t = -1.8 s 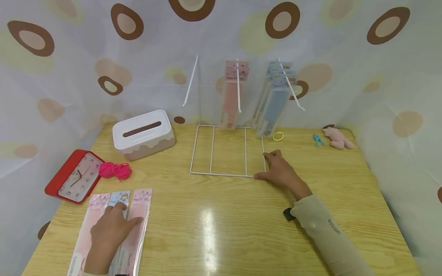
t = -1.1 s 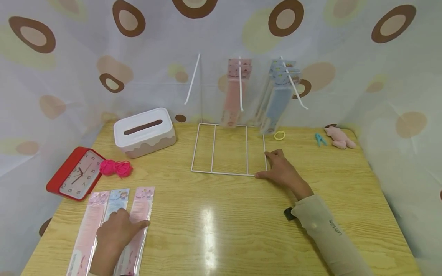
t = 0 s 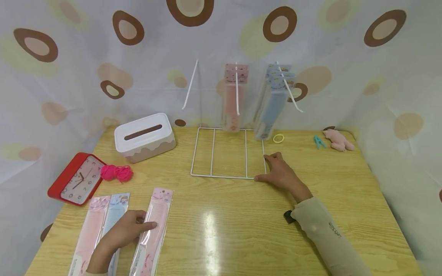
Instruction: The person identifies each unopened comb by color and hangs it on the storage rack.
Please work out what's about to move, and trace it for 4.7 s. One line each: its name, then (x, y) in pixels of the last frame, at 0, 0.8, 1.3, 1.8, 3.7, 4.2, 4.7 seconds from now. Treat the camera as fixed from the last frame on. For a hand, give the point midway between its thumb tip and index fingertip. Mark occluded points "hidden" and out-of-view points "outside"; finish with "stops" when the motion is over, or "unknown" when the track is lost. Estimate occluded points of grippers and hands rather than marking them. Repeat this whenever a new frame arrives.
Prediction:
pink comb in clear packaging: (153, 232) (220, 168) (229, 159) (233, 130) (234, 111) stops
blue comb in clear packaging: (112, 220) (112, 220) (112, 220) (112, 220) (112, 220) (115, 229) (133, 229)
left hand: (162, 222) (223, 164) (232, 155) (236, 126) (128, 218) (124, 230) (140, 227)

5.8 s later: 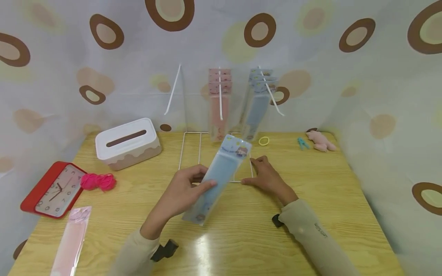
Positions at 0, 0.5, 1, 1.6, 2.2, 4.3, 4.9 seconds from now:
blue comb in clear packaging: (218, 179) (261, 160) (262, 155) (258, 129) (259, 125) (261, 121) (261, 121)
pink comb in clear packaging: (70, 245) (70, 245) (70, 245) (70, 245) (70, 245) (102, 249) (186, 188)
left hand: (221, 179) (261, 161) (264, 153) (261, 129) (258, 128) (113, 249) (187, 188)

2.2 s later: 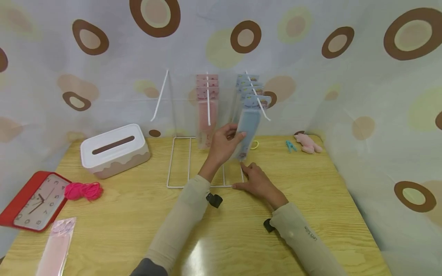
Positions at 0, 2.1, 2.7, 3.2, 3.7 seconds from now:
pink comb in clear packaging: (55, 254) (85, 261) (167, 197) (192, 171) hidden
left hand: (247, 131) (100, 260) (176, 194) (201, 171) unknown

